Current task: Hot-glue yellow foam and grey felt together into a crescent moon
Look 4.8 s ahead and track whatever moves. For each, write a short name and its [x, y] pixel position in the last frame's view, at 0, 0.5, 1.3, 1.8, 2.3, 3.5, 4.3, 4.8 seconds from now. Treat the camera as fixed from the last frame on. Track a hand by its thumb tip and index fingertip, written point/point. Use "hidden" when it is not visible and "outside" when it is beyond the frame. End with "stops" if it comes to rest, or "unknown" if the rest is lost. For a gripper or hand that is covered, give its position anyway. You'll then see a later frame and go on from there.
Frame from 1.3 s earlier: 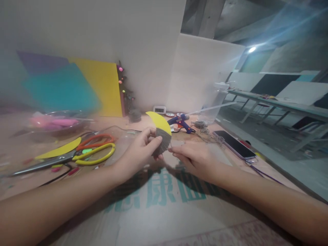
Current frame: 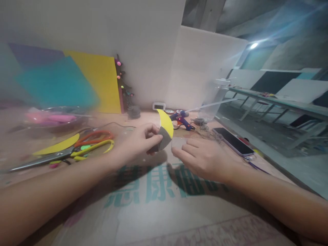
yellow and grey crescent moon: [166, 132] [182, 155] [185, 183] [184, 175] [171, 150] [173, 146] [173, 150] [173, 147]
grey yarn strand: [172, 147] [175, 165] [186, 159] [176, 153] hidden hidden hidden [179, 138]
left hand: [163, 138]/[159, 139] [170, 169]/[170, 171] [174, 182]/[177, 186] [174, 174]/[175, 177] [166, 150]/[165, 152] [163, 141]/[161, 142] [165, 145]/[164, 147] [164, 141]/[162, 143]
right hand: [183, 154]/[178, 156] [185, 167]/[182, 169] [188, 145]/[188, 148] [174, 149]/[175, 151] [182, 147]/[178, 142] [176, 141]/[177, 142] [176, 144]/[176, 145] [180, 135]/[183, 138]

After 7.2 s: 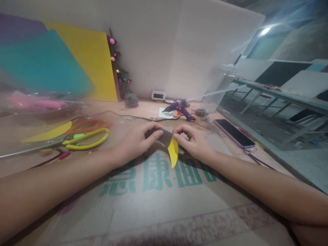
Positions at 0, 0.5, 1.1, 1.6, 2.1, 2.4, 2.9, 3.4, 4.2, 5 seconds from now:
yellow and grey crescent moon: [170, 141] [170, 145] [164, 129] [158, 121] [159, 125] stops
left hand: [161, 132]/[163, 133] [163, 135]/[164, 137] [158, 125]/[154, 119] [159, 125]/[157, 132] [158, 124]/[161, 127] [160, 126]/[165, 127] [158, 124]/[163, 124] [160, 128]/[166, 129] [164, 133]/[166, 134] [164, 130]/[164, 134]
right hand: [174, 135]/[174, 137] [175, 138]/[175, 141] [176, 138]/[180, 141] [171, 140]/[173, 138] [175, 131]/[172, 134] [175, 131]/[174, 132] [183, 124]/[177, 122] [171, 137]/[169, 140] [172, 136]/[168, 138] [173, 132]/[175, 137]

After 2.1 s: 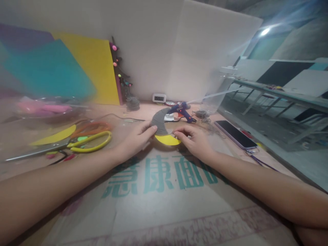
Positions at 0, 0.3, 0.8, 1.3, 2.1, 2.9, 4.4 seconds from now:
left hand: [158, 126]/[162, 129] [160, 128]/[166, 129] [159, 126]/[164, 126] [161, 131]/[167, 131] [165, 135]/[167, 136] [165, 132]/[164, 136] [160, 128]/[161, 131]
right hand: [175, 133]/[173, 135] [176, 133]/[174, 134] [183, 126]/[177, 124] [172, 139]/[170, 142] [173, 138]/[169, 140] [174, 134]/[176, 139] [179, 115]/[181, 115]

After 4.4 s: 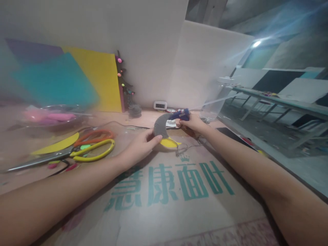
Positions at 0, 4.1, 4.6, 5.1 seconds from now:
blue hot glue gun: [181, 115] [193, 136] [203, 117] [181, 114]
right hand: [180, 122]/[182, 122] [185, 138]/[183, 134] [200, 120]/[195, 130] [178, 118]/[180, 119]

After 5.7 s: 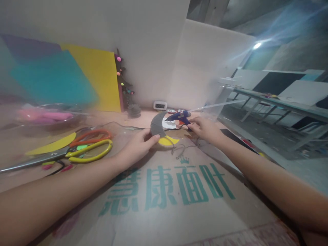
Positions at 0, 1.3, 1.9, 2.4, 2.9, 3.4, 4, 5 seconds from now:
yellow and grey crescent moon: [157, 129] [151, 123] [154, 125] [149, 121] [148, 122] [147, 120] [154, 125] [160, 134]
grey yarn strand: [174, 146] [187, 131] [177, 142] [174, 140] [176, 139] [200, 126] [191, 127] [175, 140]
left hand: [161, 136]/[160, 139] [155, 130]/[153, 135] [158, 132]/[158, 135] [154, 128]/[152, 135] [153, 127]/[151, 134] [150, 126]/[150, 132] [158, 131]/[156, 136] [162, 139]/[162, 140]
right hand: [187, 125]/[188, 124] [213, 132]/[212, 126] [200, 123]/[196, 119] [192, 137]/[189, 137] [190, 153]/[180, 148] [231, 127]/[235, 129] [218, 114]/[216, 114] [180, 137]/[179, 141]

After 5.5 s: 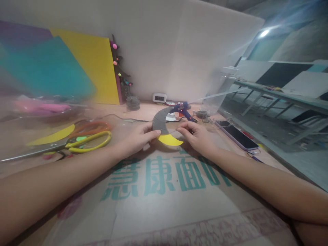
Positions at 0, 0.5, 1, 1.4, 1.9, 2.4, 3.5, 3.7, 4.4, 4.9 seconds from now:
grey yarn strand: [174, 131] [177, 134] [172, 137] [171, 136] [172, 136] [173, 136] [172, 138] [172, 137] [173, 138] [178, 137]
right hand: [179, 129]/[178, 133] [181, 127]/[175, 123] [174, 138]/[171, 139] [174, 137]/[172, 139] [174, 138]/[172, 139] [173, 138]/[174, 143] [173, 140]/[174, 144] [174, 137]/[175, 143] [174, 136]/[174, 140] [180, 131]/[178, 132]

